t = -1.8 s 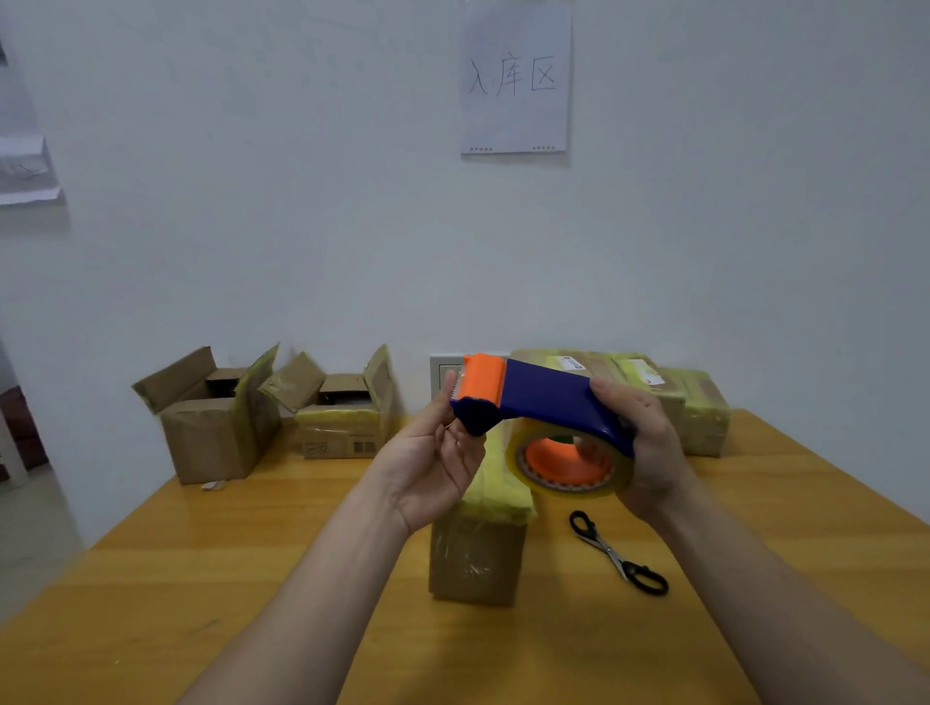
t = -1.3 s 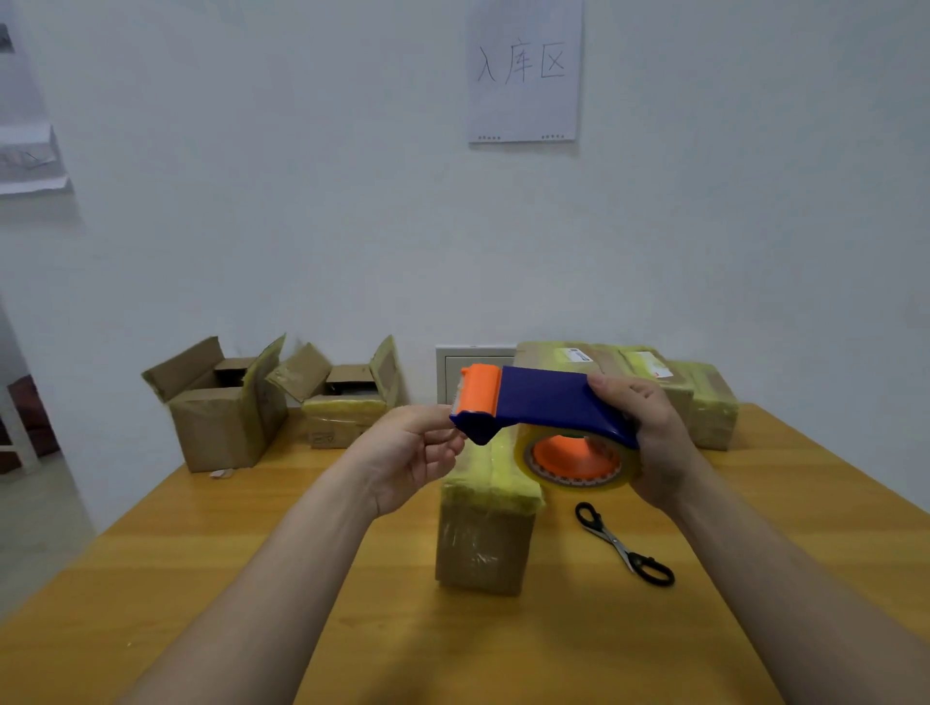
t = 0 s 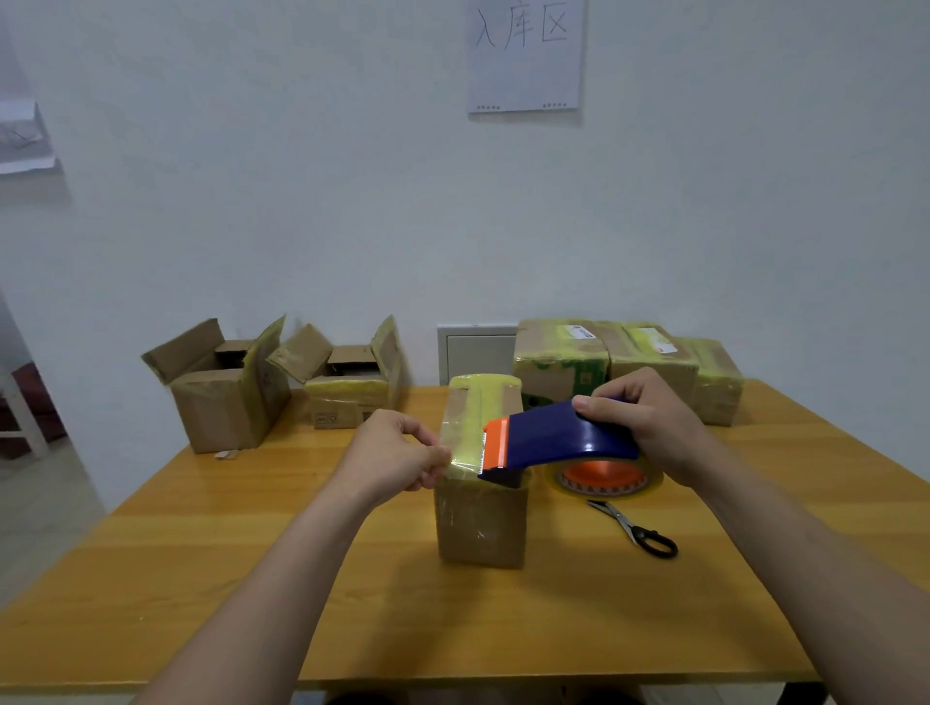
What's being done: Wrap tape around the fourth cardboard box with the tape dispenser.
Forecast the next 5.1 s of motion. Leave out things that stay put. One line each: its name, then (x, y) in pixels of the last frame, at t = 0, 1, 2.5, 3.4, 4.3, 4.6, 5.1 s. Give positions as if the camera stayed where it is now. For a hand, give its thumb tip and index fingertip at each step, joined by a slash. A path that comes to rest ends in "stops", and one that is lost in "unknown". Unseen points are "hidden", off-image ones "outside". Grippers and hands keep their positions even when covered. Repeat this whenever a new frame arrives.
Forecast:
blue and orange tape dispenser: (574, 442) (559, 433) (633, 455) (617, 436) (646, 449) (625, 453) (604, 387)
narrow cardboard box with yellow tape: (481, 477) (481, 477) (490, 476) (490, 482) (495, 480) (491, 478) (503, 482)
left hand: (446, 451)/(439, 457) (428, 455)/(429, 444) (507, 426)/(481, 400) (510, 430)/(484, 399) (523, 430)/(489, 402) (533, 453)/(487, 404) (506, 458)/(518, 424)
right hand: (574, 396)/(586, 434) (549, 388)/(561, 423) (641, 411)/(640, 443) (583, 402)/(608, 417) (632, 409)/(650, 439) (624, 413)/(644, 447) (635, 344)/(617, 372)

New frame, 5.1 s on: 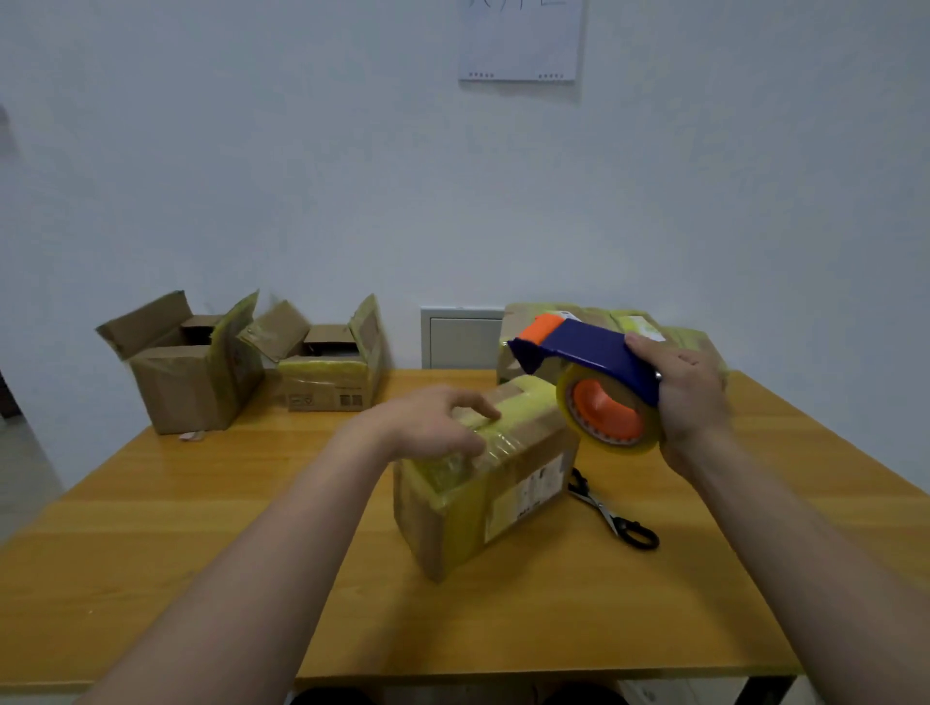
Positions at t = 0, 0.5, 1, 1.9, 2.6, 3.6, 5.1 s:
blue and orange tape dispenser: (594, 375) (544, 341) (523, 333) (495, 353) stops
narrow cardboard box with yellow tape: (487, 475) (490, 488) stops
left hand: (489, 447)/(502, 411) (499, 402)/(474, 395) (472, 373)/(463, 407) (447, 430)/(411, 389) (482, 499)/(420, 416) (416, 400)/(390, 454) (428, 433)/(398, 494)
right hand: (628, 330)/(609, 359) (591, 309)/(567, 320) (569, 309)/(541, 321) (536, 328)/(515, 340) (532, 331)/(511, 342) (536, 333)/(512, 342) (535, 334)/(506, 349)

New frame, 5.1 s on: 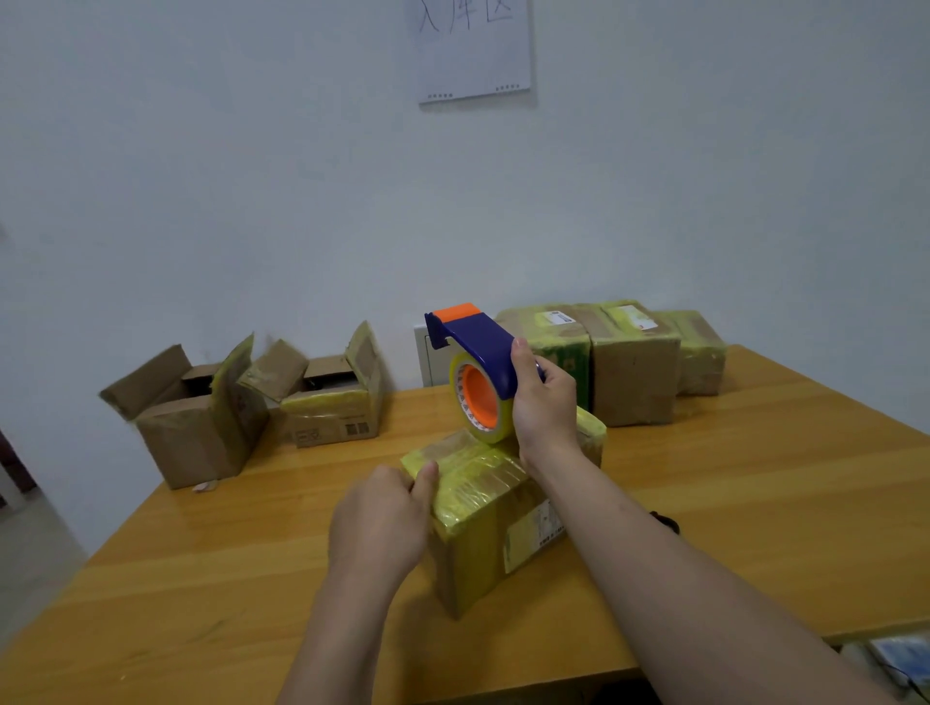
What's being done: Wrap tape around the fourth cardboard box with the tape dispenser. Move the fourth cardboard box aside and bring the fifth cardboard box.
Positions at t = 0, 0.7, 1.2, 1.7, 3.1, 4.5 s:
blue and orange tape dispenser: (481, 369) (478, 369) (477, 370) (486, 357) (481, 411) (487, 420)
narrow cardboard box with yellow tape: (497, 506) (492, 508) (489, 509) (472, 513) (458, 355) (458, 355)
wide brown cardboard box with QR code: (328, 395) (328, 395) (328, 395) (328, 395) (328, 395) (371, 488)
left hand: (431, 452)/(409, 517) (455, 474)/(436, 549) (458, 480)/(443, 550) (475, 548)/(417, 445) (410, 389)/(395, 399) (418, 456)/(399, 514)
right hand: (522, 340)/(497, 358) (520, 339)/(495, 357) (516, 340)/(493, 353) (532, 329)/(501, 355) (501, 405)/(488, 425) (525, 404)/(507, 432)

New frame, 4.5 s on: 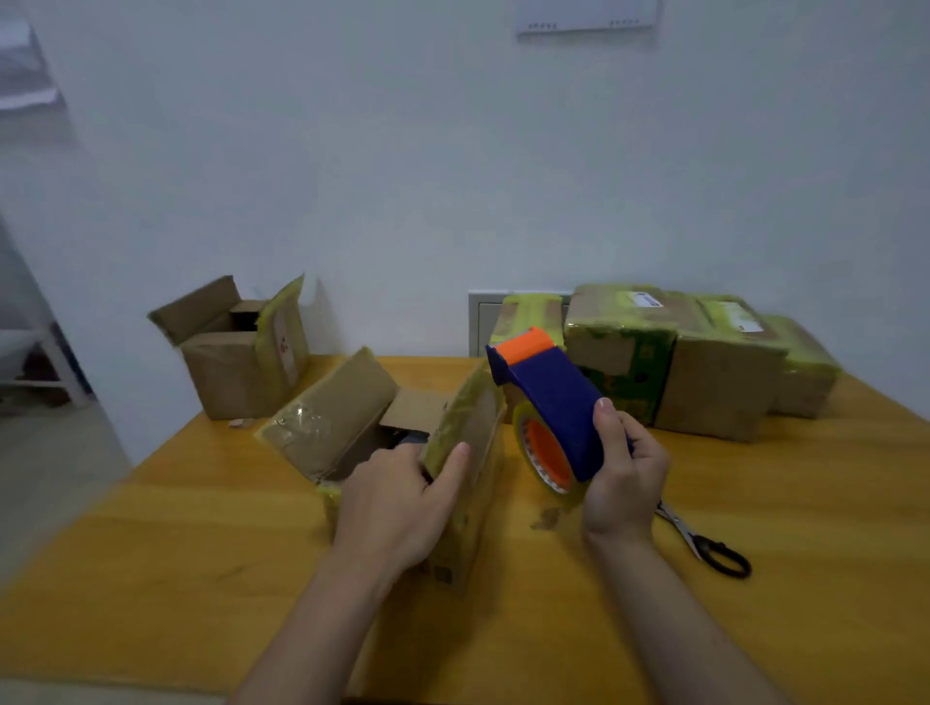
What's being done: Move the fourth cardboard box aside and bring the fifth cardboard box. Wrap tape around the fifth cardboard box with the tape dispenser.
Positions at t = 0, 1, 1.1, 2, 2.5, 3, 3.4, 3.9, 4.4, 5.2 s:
blue and orange tape dispenser: (552, 411) (560, 424) (563, 421) (608, 442) (613, 440) (632, 425) (627, 443) (628, 434) (644, 451) (633, 461)
wide brown cardboard box with QR code: (411, 465) (432, 499) (433, 501) (572, 542) stops
left hand: (467, 438)/(437, 498) (514, 511)/(436, 448) (522, 539)/(437, 448) (501, 574)/(528, 498) (494, 467)/(514, 480) (512, 492)/(519, 466) (514, 466)/(518, 458) (524, 420)/(533, 413) (493, 451)/(477, 429) (489, 473)/(478, 446)
right hand: (604, 401)/(574, 429) (618, 396)/(582, 422) (620, 392)/(582, 417) (665, 370)/(625, 394) (662, 375)/(619, 412) (690, 364)/(655, 399) (679, 381)/(635, 408) (679, 380)/(643, 403) (665, 376)/(637, 420) (604, 393)/(630, 434)

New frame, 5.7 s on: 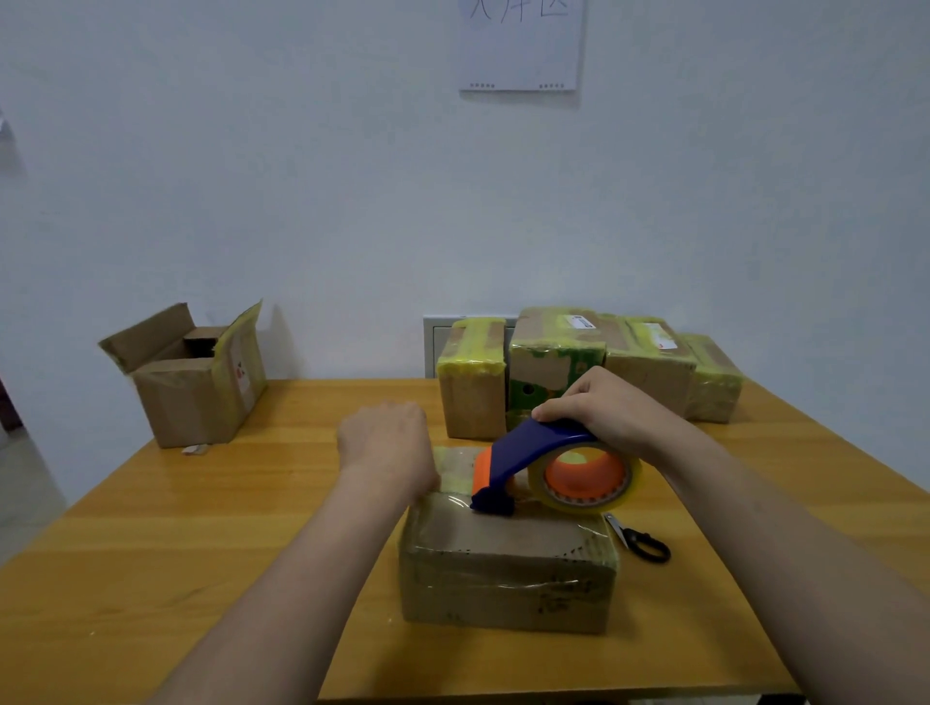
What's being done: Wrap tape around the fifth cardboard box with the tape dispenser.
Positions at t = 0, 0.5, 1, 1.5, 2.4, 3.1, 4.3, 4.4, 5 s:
blue and orange tape dispenser: (558, 462) (543, 460) (483, 454) (538, 459) (573, 476) (609, 488) (622, 510) (620, 511) (627, 505)
wide brown cardboard box with QR code: (507, 544) (496, 545) (441, 534) (440, 532) (440, 531) (439, 525) (437, 521) stops
left hand: (430, 468)/(415, 428) (488, 575)/(464, 440) (454, 550)/(423, 432) (454, 551)/(423, 437) (497, 558)/(455, 447) (524, 565)/(481, 453) (554, 566)/(527, 450) (558, 570)/(536, 447) (537, 552)/(525, 444)
right hand: (529, 408)/(557, 437) (536, 400)/(562, 417) (477, 392)/(480, 428) (535, 397)/(538, 434) (572, 419)/(572, 455) (612, 426)/(603, 459) (631, 462)/(617, 494) (630, 465)/(618, 497) (641, 462)/(622, 489)

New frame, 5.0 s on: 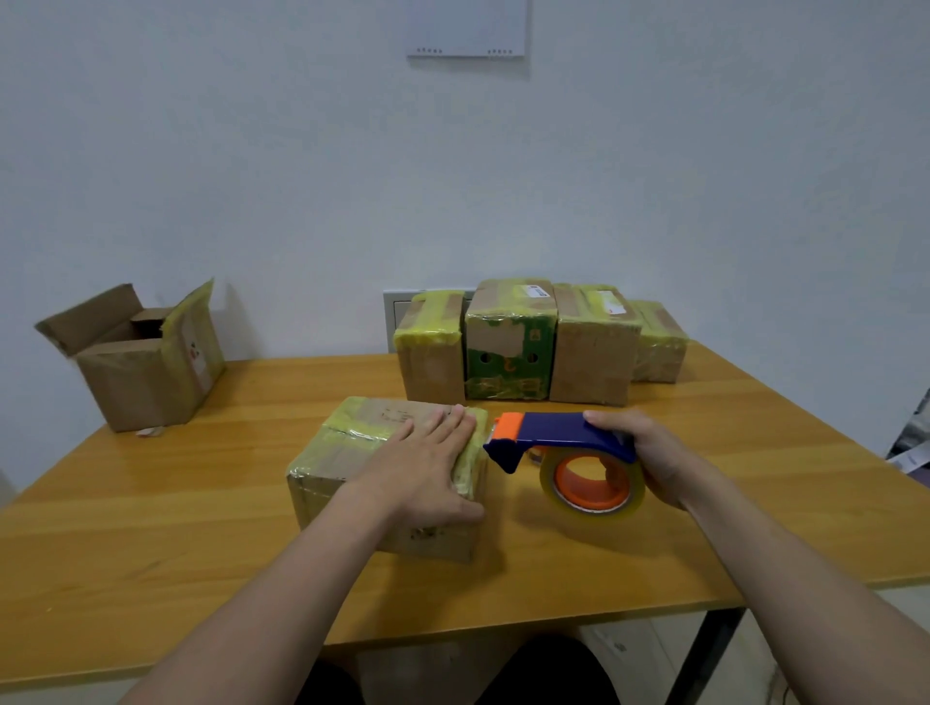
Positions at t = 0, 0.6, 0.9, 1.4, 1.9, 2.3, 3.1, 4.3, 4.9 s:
blue and orange tape dispenser: (570, 456) (566, 455) (568, 445) (565, 451) (558, 438) (552, 434) (571, 403) (454, 371) (459, 370)
left hand: (487, 504)/(477, 406) (488, 504)/(481, 408) (485, 504)/(482, 407) (478, 506)/(482, 407) (477, 505)/(482, 407) (477, 506)/(481, 407) (487, 458)/(485, 419) (439, 449)/(407, 422) (356, 398)/(330, 425)
right hand: (580, 415)/(566, 443) (562, 407)/(575, 448) (550, 396)/(573, 438) (552, 407)/(575, 441) (533, 384)/(562, 419) (522, 381)/(556, 412) (575, 356)/(592, 406) (472, 346)/(464, 383) (477, 348)/(469, 379)

